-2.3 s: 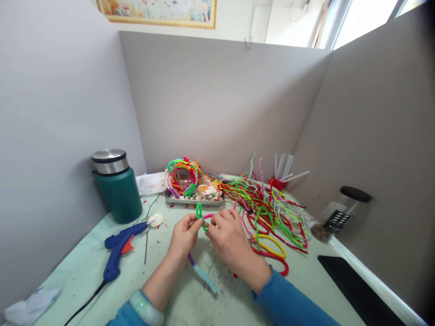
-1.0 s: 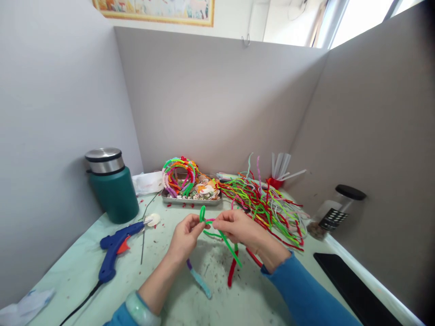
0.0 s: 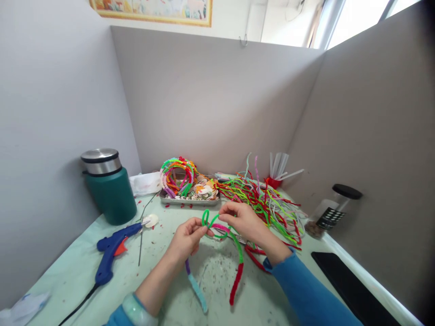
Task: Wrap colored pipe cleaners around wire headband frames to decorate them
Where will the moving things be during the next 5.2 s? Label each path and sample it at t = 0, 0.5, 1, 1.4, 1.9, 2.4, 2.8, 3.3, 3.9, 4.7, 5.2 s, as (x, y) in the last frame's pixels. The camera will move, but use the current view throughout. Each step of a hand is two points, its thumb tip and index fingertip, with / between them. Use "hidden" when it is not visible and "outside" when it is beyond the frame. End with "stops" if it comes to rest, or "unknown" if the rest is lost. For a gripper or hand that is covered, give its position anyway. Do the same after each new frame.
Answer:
multicolored fuzzy headband: (220, 228) (219, 229) (220, 229) (219, 228) (218, 228) (218, 229) (218, 229) (218, 231) (209, 224) stops
green pipe cleaner: (213, 222) (212, 220) (212, 221) (210, 222) (209, 219) (208, 221) (208, 221) (209, 223) (204, 220) stops
left hand: (210, 225)/(207, 227) (211, 226)/(209, 228) (212, 228)/(210, 229) (212, 228)/(210, 228) (211, 225)/(214, 230) (212, 229)/(216, 230) (211, 229)/(219, 234) (211, 230)/(219, 234) (207, 225)/(208, 227) (210, 225)/(212, 226) (210, 224)/(211, 223)
right hand: (222, 216)/(221, 219) (217, 215)/(218, 216) (218, 212)/(217, 211) (215, 220)/(215, 225) (216, 217)/(218, 223) (215, 219)/(216, 221) (215, 219)/(215, 221) (215, 223)/(213, 224) (211, 231)/(210, 234) (207, 221)/(208, 218) (211, 221)/(205, 218)

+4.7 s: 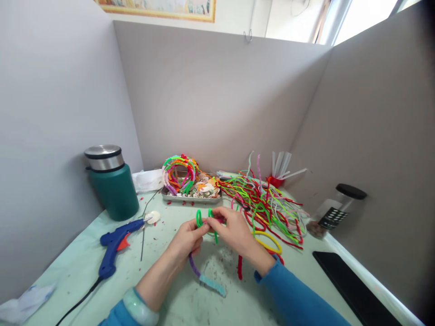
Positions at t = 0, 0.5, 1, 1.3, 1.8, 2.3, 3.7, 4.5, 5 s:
left hand: (212, 222)/(214, 224) (211, 221)/(213, 221) (212, 222)/(211, 220) (212, 222)/(214, 222) (212, 223)/(214, 220) (213, 223)/(213, 222) (213, 224)/(212, 224) (208, 220)/(207, 220) (207, 219)/(206, 219)
right hand: (209, 219)/(209, 216) (213, 219)/(207, 215) (215, 218)/(208, 216) (216, 217)/(210, 217) (219, 210)/(215, 211) (215, 217)/(214, 222) (218, 224)/(217, 228) (216, 232)/(211, 226) (213, 227)/(209, 228)

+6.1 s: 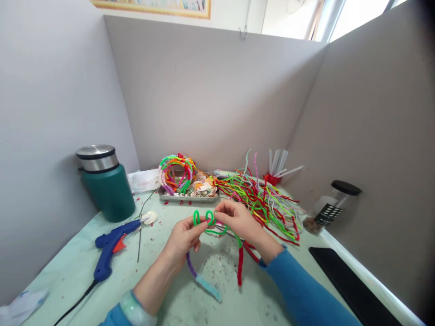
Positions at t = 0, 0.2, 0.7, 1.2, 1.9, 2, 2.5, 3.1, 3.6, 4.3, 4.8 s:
right hand: (214, 215)/(216, 216) (213, 217)/(213, 214) (213, 217)/(207, 219) (211, 223)/(207, 217) (210, 223)/(211, 222) (209, 223)/(211, 223) (213, 217)/(206, 214) (219, 218)/(217, 224) (215, 218)/(213, 221) (218, 220)/(213, 221) (212, 225)/(210, 224)

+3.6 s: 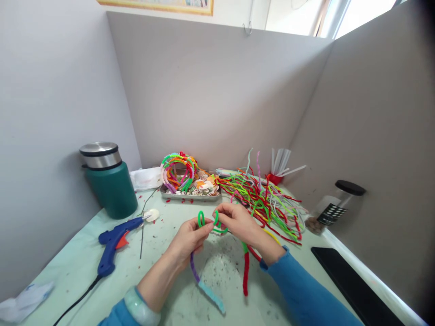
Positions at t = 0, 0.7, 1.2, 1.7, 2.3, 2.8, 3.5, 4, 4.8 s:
multicolored fuzzy headband: (220, 225) (219, 226) (219, 226) (220, 226) (220, 229) (222, 235) (217, 226) stops
left hand: (216, 223)/(214, 225) (215, 222)/(217, 224) (215, 223)/(215, 228) (214, 221)/(210, 232) (216, 225)/(217, 229) (218, 231)/(218, 235) (214, 223)/(214, 227) (217, 225)/(216, 228) (216, 226)/(216, 226)
right hand: (217, 216)/(215, 220) (220, 218)/(214, 219) (214, 224)/(212, 222) (217, 220)/(218, 224) (219, 224)/(215, 221) (217, 227)/(218, 229) (215, 218)/(214, 223) (215, 222)/(214, 223) (217, 215)/(215, 218)

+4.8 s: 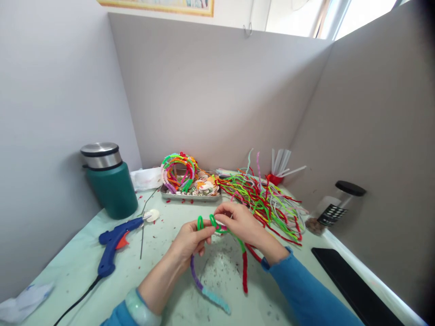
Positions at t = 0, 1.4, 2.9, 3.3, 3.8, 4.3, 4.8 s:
right hand: (218, 216)/(216, 219) (218, 222)/(217, 223) (214, 226)/(215, 226) (215, 223)/(215, 228) (216, 222)/(216, 225) (215, 223)/(216, 223) (214, 224)/(217, 227)

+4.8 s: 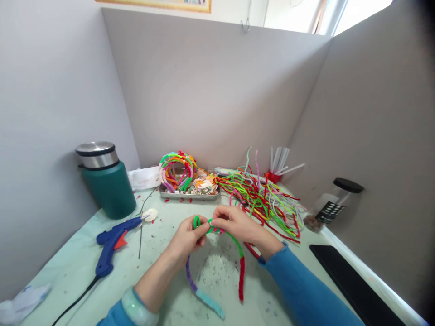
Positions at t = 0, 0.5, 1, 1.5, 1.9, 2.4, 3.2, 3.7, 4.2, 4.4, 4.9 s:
multicolored fuzzy headband: (217, 229) (219, 228) (213, 218) (209, 213) (210, 213) (209, 214) (223, 227) (225, 232) (225, 233) (222, 228) (220, 223)
green pipe cleaner: (205, 223) (208, 222) (203, 214) (207, 207) (208, 207) (208, 208) (218, 221) (223, 226) (222, 225) (219, 219) (216, 216)
left hand: (214, 222)/(208, 227) (217, 225)/(213, 228) (208, 215)/(208, 217) (205, 217)/(204, 226) (204, 216)/(204, 229) (204, 218)/(208, 223) (216, 222)/(214, 234) (218, 225)/(215, 236) (221, 230)/(220, 234) (218, 227)/(218, 228) (216, 221)/(212, 224)
right hand: (212, 223)/(215, 226) (212, 220)/(215, 223) (211, 221)/(213, 221) (213, 213)/(213, 216) (213, 213)/(214, 217) (212, 214)/(214, 219) (219, 211)/(221, 217) (225, 215)/(215, 213) (220, 225)/(222, 228) (218, 218)/(219, 222) (215, 217)/(214, 219)

